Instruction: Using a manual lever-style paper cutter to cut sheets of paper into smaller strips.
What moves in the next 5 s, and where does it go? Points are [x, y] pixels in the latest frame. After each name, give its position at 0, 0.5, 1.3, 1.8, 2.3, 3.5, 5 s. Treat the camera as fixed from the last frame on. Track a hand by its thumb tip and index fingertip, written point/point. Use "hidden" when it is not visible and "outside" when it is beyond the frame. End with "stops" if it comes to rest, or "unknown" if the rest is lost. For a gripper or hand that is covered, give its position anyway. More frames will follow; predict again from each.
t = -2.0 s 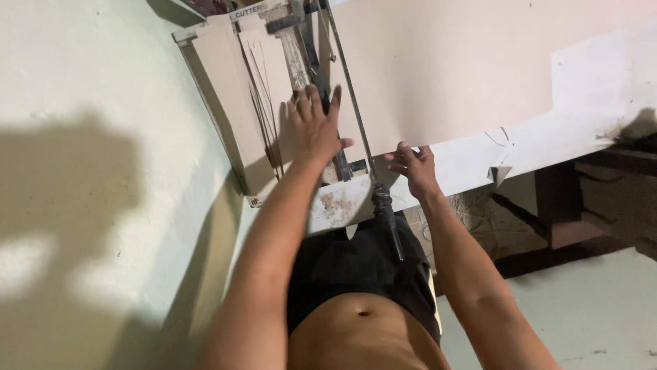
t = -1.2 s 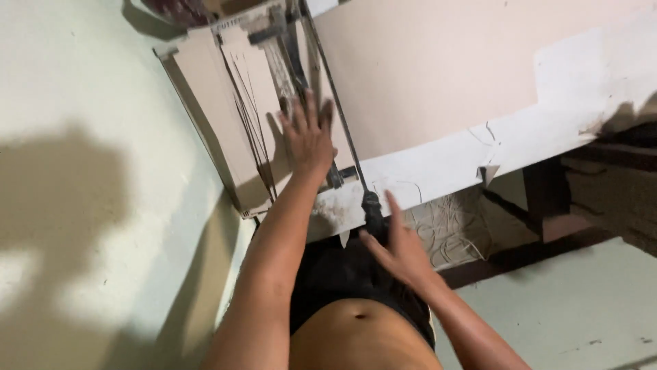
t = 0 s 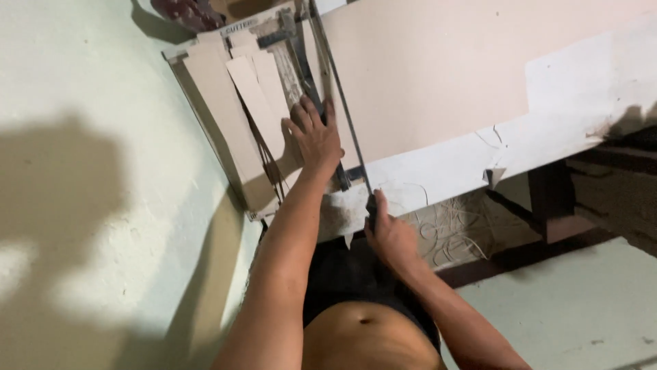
long beige paper sheet: [423, 74] [432, 84] [418, 88] [419, 88] [418, 82] [412, 84] [397, 83]
beige paper strip: hidden [331, 114] [270, 114] [270, 114] hidden hidden hidden
beige paper strip: hidden hidden hidden [330, 97] [288, 123] [274, 105] hidden
left hand: [341, 153]/[327, 103] [353, 167]/[351, 173] [346, 160]/[328, 112] [346, 159]/[332, 111] [337, 185]/[333, 182] [352, 163]/[349, 130] [345, 157]/[335, 109]
right hand: [366, 223]/[377, 191] [409, 174]/[427, 163] [398, 164]/[395, 174] [372, 227]/[384, 191] [429, 147]/[431, 151] [381, 239]/[397, 200] [370, 226]/[384, 192]

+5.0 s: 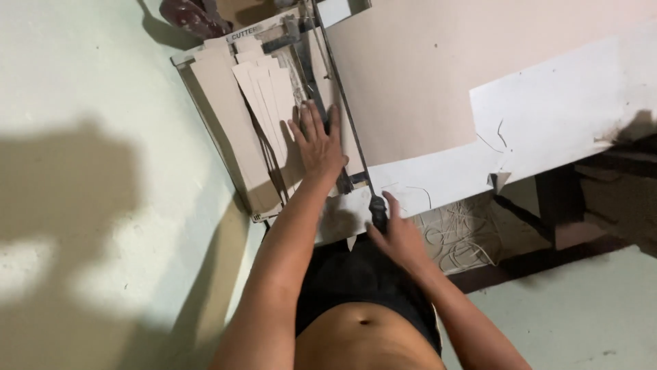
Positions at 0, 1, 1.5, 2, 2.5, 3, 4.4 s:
long beige paper sheet: [395, 84] [378, 88] [380, 91] [387, 85] [392, 100] [373, 95] [365, 93]
beige paper strip: hidden hidden hidden [330, 104] [265, 136] [259, 126] [259, 126]
left hand: [345, 158]/[334, 111] [309, 159]/[299, 127] [342, 154]/[325, 104] [345, 153]/[340, 114] [306, 178]/[317, 170] [345, 159]/[328, 113] [353, 160]/[330, 124]
right hand: [370, 227]/[384, 193] [396, 155]/[394, 161] [381, 197]/[388, 176] [373, 242]/[390, 195] [414, 162]/[417, 163] [388, 180]/[388, 181] [390, 154]/[388, 161]

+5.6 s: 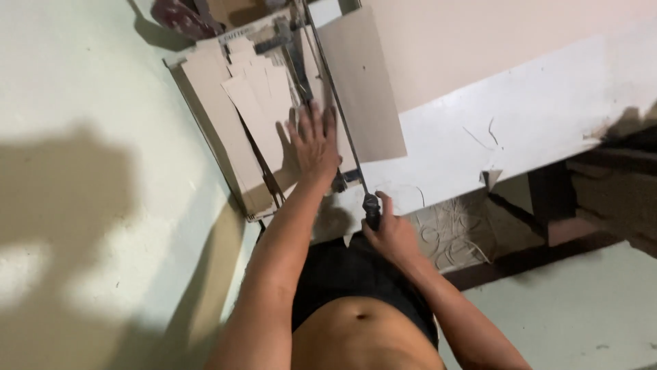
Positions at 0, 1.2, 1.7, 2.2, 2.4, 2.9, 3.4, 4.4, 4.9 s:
long beige paper sheet: [362, 87] [379, 131] [350, 113] [349, 100] [347, 98] [356, 94] [356, 98] [340, 104] [351, 100]
beige paper strip: hidden hidden hidden hidden hidden [330, 111] [261, 134] [256, 126] [256, 126]
left hand: [338, 164]/[324, 120] [298, 146]/[282, 115] [308, 145]/[289, 113] [338, 159]/[322, 113] [337, 159]/[322, 113] [352, 151]/[341, 142] [301, 189]/[309, 183] [337, 157]/[322, 113] [340, 161]/[326, 110]
right hand: [366, 229]/[380, 197] [410, 179]/[412, 158] [388, 157]/[388, 135] [386, 160]/[386, 137] [355, 238]/[376, 192] [373, 215]/[380, 192] [385, 147]/[391, 134] [356, 234]/[375, 196] [366, 221]/[373, 188]

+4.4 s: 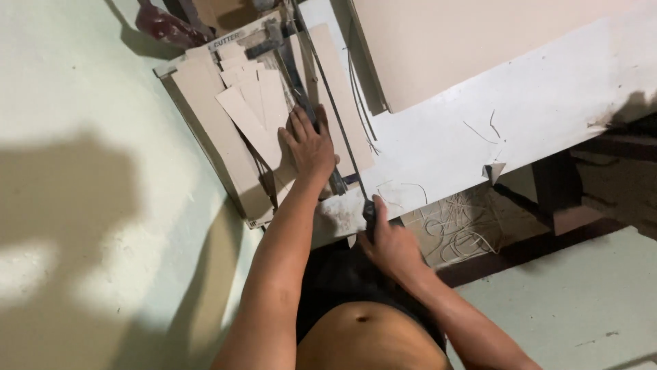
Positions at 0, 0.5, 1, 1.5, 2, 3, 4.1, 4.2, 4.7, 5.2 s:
long beige paper sheet: [335, 103] [346, 99] [345, 91] [346, 96] [324, 109] [321, 107] [312, 126] [282, 134] [273, 117] hidden
beige paper strip: hidden [319, 106] [321, 127] [274, 124] [272, 115] [272, 115] [272, 115] hidden hidden hidden
left hand: [335, 157]/[317, 113] [338, 162]/[320, 110] [341, 204]/[337, 210] [306, 196]/[316, 175] [322, 175]/[325, 153] [336, 160]/[319, 126] [344, 191]/[344, 188] [327, 193]/[325, 192] [300, 146]/[262, 125] [275, 123]/[240, 100]
right hand: [358, 236]/[375, 196] [368, 220]/[374, 187] [363, 151]/[370, 150] [359, 165]/[367, 162] [350, 151]/[350, 137] [368, 161]/[363, 139] [392, 248]/[396, 209] [406, 244]/[410, 209] [481, 255]/[490, 230] [502, 251]/[510, 237]

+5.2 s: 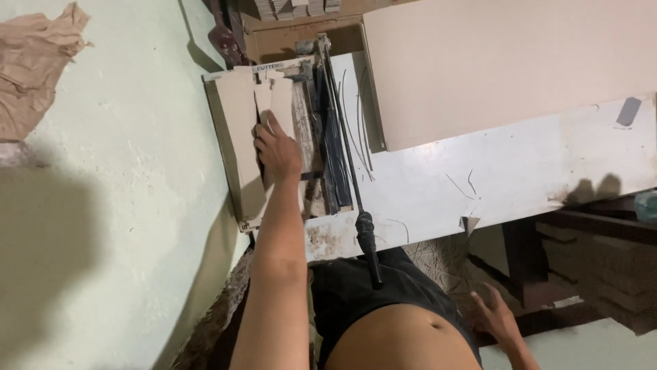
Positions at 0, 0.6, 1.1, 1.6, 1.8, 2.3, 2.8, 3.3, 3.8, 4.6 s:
long beige paper sheet: [513, 70] [513, 70] [513, 70] [532, 58] [541, 53] [557, 56] [501, 110] [449, 115] [478, 106] [474, 134]
left hand: [290, 138]/[267, 112] [301, 151]/[279, 124] [405, 135]/[383, 112] [401, 119]/[375, 109] [400, 110]/[379, 107] [420, 93]/[407, 101] [348, 205]/[346, 201] [290, 268]/[286, 261] [311, 242]/[307, 232] [335, 195]/[334, 183]
right hand: [472, 291]/[480, 283] [452, 293]/[460, 281] [427, 207]/[427, 197] [432, 139]/[433, 139] [429, 138]/[427, 138] [456, 121]/[440, 137] [432, 173]/[436, 181] [340, 179]/[343, 172] [405, 167]/[413, 174] [396, 192]/[398, 192]

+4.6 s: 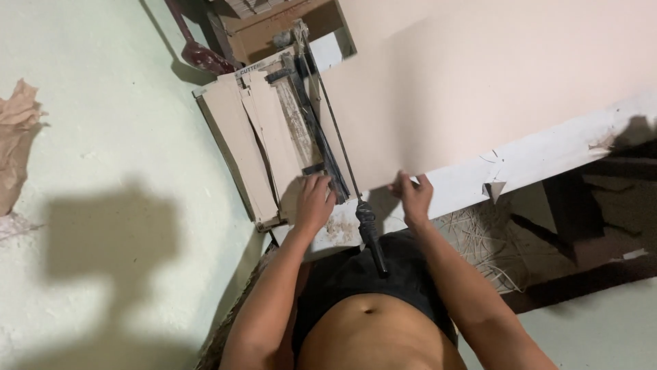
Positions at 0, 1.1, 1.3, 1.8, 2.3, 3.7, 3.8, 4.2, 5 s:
long beige paper sheet: [477, 98] [453, 86] [461, 85] [461, 85] [466, 96] [460, 78] [457, 75] [442, 73] [476, 84]
beige paper strip: hidden hidden [330, 122] [320, 127] [278, 142] [276, 143] [276, 143] hidden hidden
beige paper strip: hidden hidden hidden hidden hidden [328, 121] [329, 119] [289, 151] [277, 148]
left hand: [333, 190]/[332, 178] [336, 167]/[322, 128] [337, 168]/[323, 123] [351, 180]/[347, 190] [311, 175]/[318, 157] [335, 173]/[339, 166] [333, 171]/[337, 166] [320, 207]/[317, 212] [286, 143]/[286, 126]
right hand: [403, 173]/[406, 172] [360, 236]/[370, 200] [367, 230]/[372, 197] [393, 180]/[403, 175] [406, 170]/[411, 174] [365, 132]/[362, 125] [366, 120]/[363, 114] [336, 117]/[336, 104] [434, 152]/[439, 156]

